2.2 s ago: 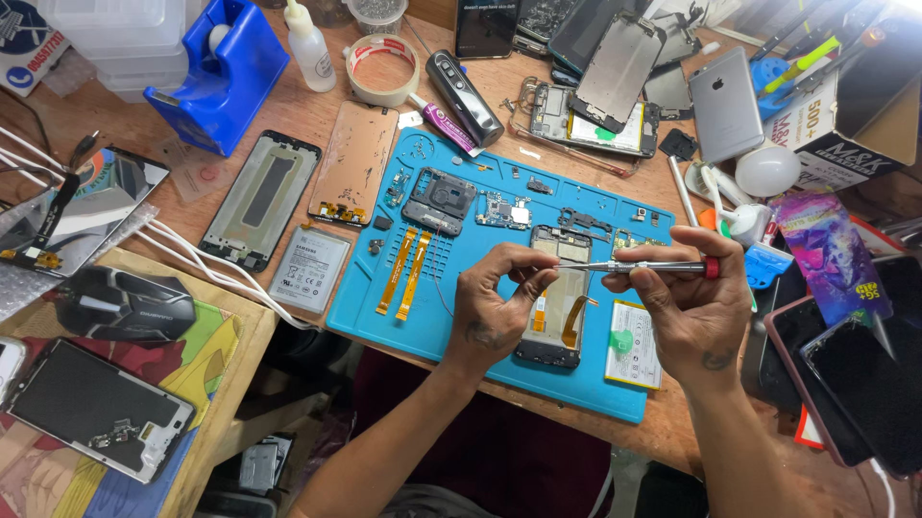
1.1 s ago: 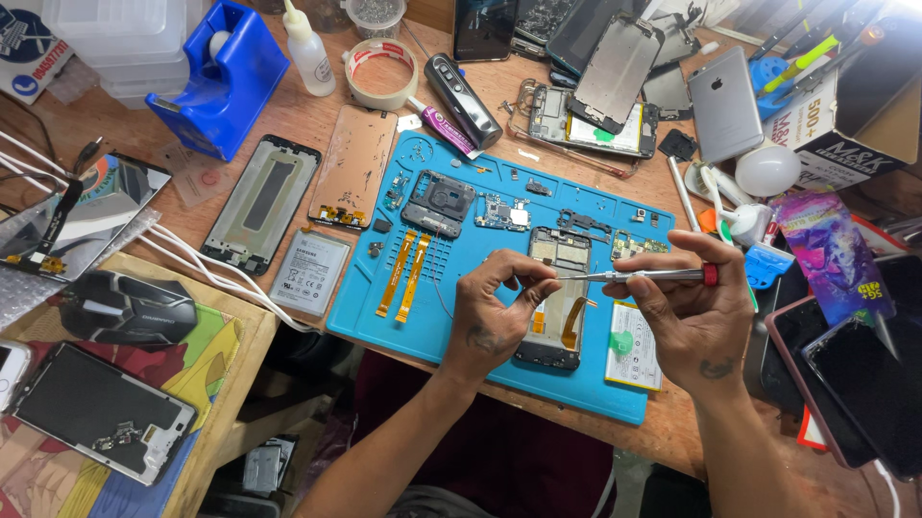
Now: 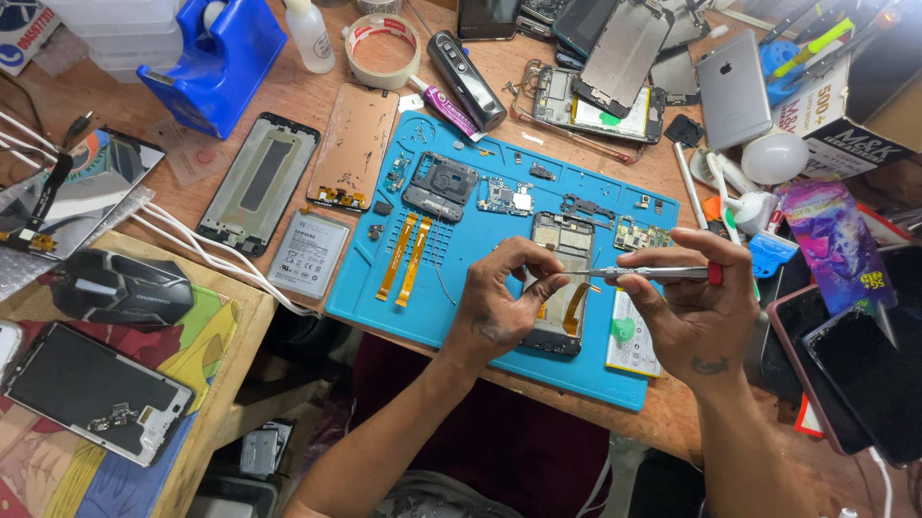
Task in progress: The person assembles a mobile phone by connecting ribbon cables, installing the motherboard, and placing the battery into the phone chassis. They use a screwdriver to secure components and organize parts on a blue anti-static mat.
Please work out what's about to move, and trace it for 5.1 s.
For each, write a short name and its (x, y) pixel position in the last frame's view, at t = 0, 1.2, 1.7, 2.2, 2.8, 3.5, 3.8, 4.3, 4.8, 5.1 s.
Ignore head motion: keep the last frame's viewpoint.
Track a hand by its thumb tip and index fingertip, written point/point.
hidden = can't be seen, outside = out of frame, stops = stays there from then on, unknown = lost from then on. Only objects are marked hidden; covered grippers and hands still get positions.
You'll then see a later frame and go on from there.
red-capped precision screwdriver: (651, 272) (671, 331) (663, 339) (718, 299) (696, 285) (682, 279) (709, 274) (711, 289) (704, 294) (705, 299)
left hand: (568, 285)/(559, 273) (506, 251)/(540, 242) (496, 244)/(538, 241) (496, 241)/(538, 241) (527, 242)/(546, 242) (600, 280)/(602, 271) (582, 264)/(583, 262) (517, 268)/(518, 260) (559, 212)/(554, 214) (561, 174)/(569, 178)
right hand: (629, 282)/(678, 237) (646, 336)/(693, 293) (642, 345)/(685, 301) (690, 298)/(739, 257) (680, 286)/(722, 250) (671, 281)/(707, 253) (710, 270)/(750, 246) (713, 278)/(771, 241) (704, 284)/(759, 246) (707, 289)/(764, 251)

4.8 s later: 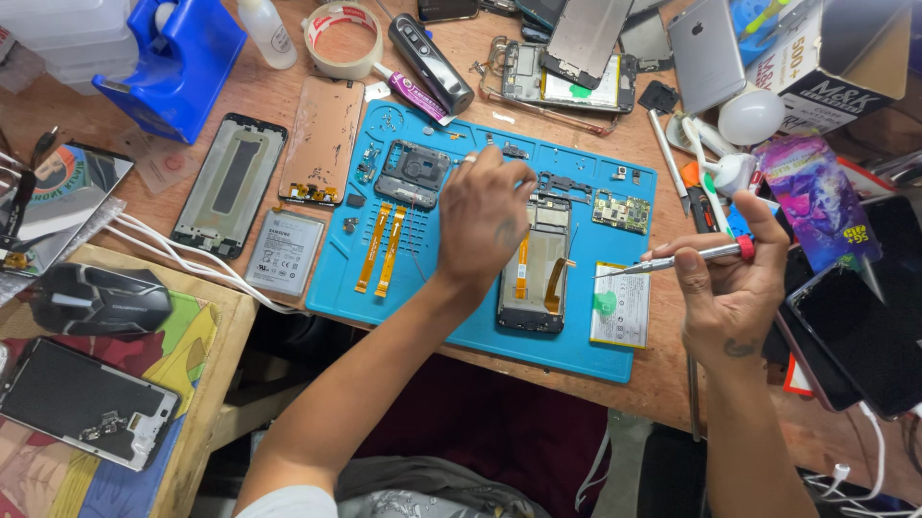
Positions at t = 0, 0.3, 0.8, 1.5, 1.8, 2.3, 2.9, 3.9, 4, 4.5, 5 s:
red-capped precision screwdriver: (680, 259) (682, 265) (684, 268) (683, 255) (688, 271) (694, 296) stops
tiny black camera module: (635, 176) (635, 176) (635, 176) (635, 176) (635, 176) (635, 176) (635, 176) hidden hidden hidden (661, 174)
left hand: (530, 187)/(526, 189) (534, 148)/(542, 151) (547, 146)/(542, 148) (536, 204)/(539, 194) (541, 226)/(536, 215) (534, 224)/(530, 218) (534, 216)/(531, 213) (533, 213)/(535, 209) (534, 211)/(536, 208) (527, 205)/(528, 203) (527, 204)/(529, 204)
right hand: (680, 249)/(733, 206) (683, 254)/(739, 210) (686, 253)/(751, 195) (659, 259)/(675, 225) (665, 256)/(676, 231) (649, 216)/(661, 182) (653, 178)/(651, 165) (642, 176)/(649, 174) (643, 179)/(648, 174) (648, 176)/(653, 168) (661, 185)/(665, 171)

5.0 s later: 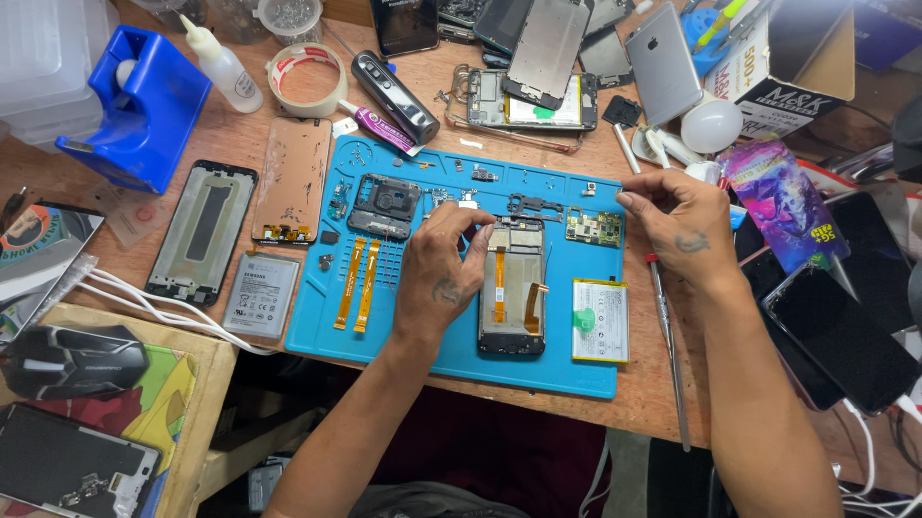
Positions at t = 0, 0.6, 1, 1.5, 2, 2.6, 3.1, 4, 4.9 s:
tiny black camera module: (622, 189) (607, 202) (597, 210) hidden hidden hidden hidden hidden hidden
left hand: (491, 228)/(494, 228) (495, 226)/(496, 224) (494, 228)/(497, 227) (496, 229)/(496, 228) (495, 230)/(497, 229) (494, 231)/(494, 228) (492, 232)/(492, 230) (517, 229)/(519, 221) (585, 229)/(580, 222)
right hand: (623, 199)/(626, 185) (615, 207)/(613, 196) (601, 208)/(601, 201) (601, 205)/(603, 201) (597, 211)/(600, 203) (595, 216)/(606, 203) (592, 219)/(612, 208) (603, 254)/(626, 224) (608, 232)/(607, 228)

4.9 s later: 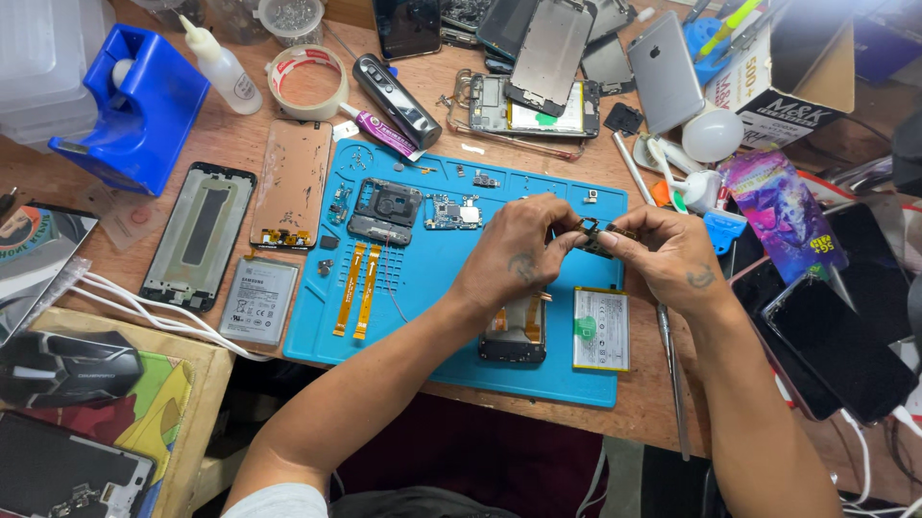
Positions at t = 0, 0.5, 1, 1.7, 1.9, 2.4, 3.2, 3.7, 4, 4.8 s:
green phone motherboard: (601, 237) (605, 232) (609, 229) (603, 232) (602, 232) (598, 236) (550, 179) (565, 213) (579, 246) (601, 252)
small silver square camera module: (592, 196) (592, 196) (592, 196) (592, 196) (592, 196) (592, 196) (589, 194) (626, 199) (609, 228) hidden
left hand: (583, 238)/(578, 230) (588, 234)/(581, 231) (585, 233)/(579, 231) (586, 234)/(578, 232) (586, 232)/(578, 231) (584, 233)/(576, 231) (529, 178)/(531, 181) (548, 206)/(555, 190) (570, 233)/(583, 212) (589, 250)/(592, 232)
right hand: (606, 240)/(606, 235) (606, 234)/(609, 228) (605, 242)/(609, 227) (609, 229)/(609, 226) (605, 233)/(607, 227) (605, 233)/(607, 226) (591, 202)/(590, 184) (630, 203)/(638, 196) (614, 237)/(612, 219) (601, 239)/(611, 209)

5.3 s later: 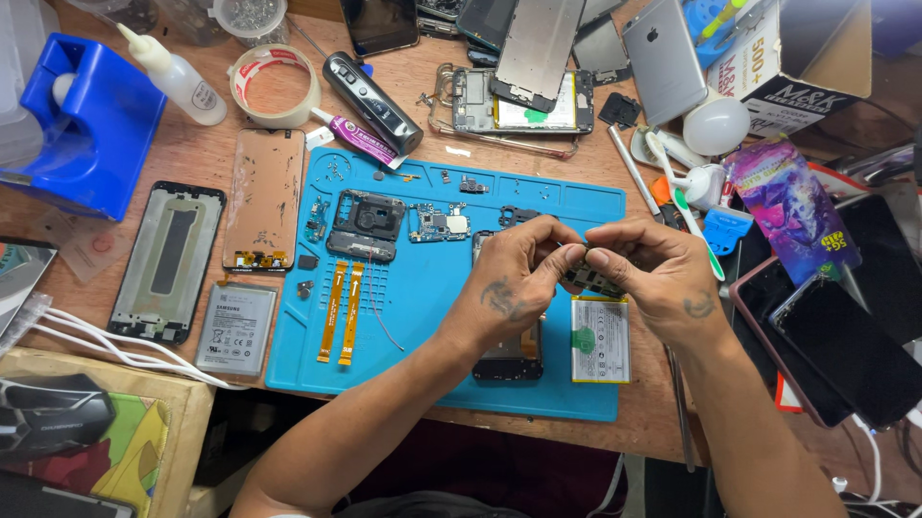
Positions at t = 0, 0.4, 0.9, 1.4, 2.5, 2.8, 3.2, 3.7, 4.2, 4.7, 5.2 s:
green phone motherboard: (594, 273) (595, 265) (591, 261) (596, 255) (596, 257) (596, 256) (598, 258) (597, 263) (606, 259) (610, 263) (615, 255)
right hand: (596, 260)/(591, 237) (611, 240)/(592, 230) (591, 254)/(589, 229) (589, 258)/(590, 231) (594, 256)/(606, 237) stops

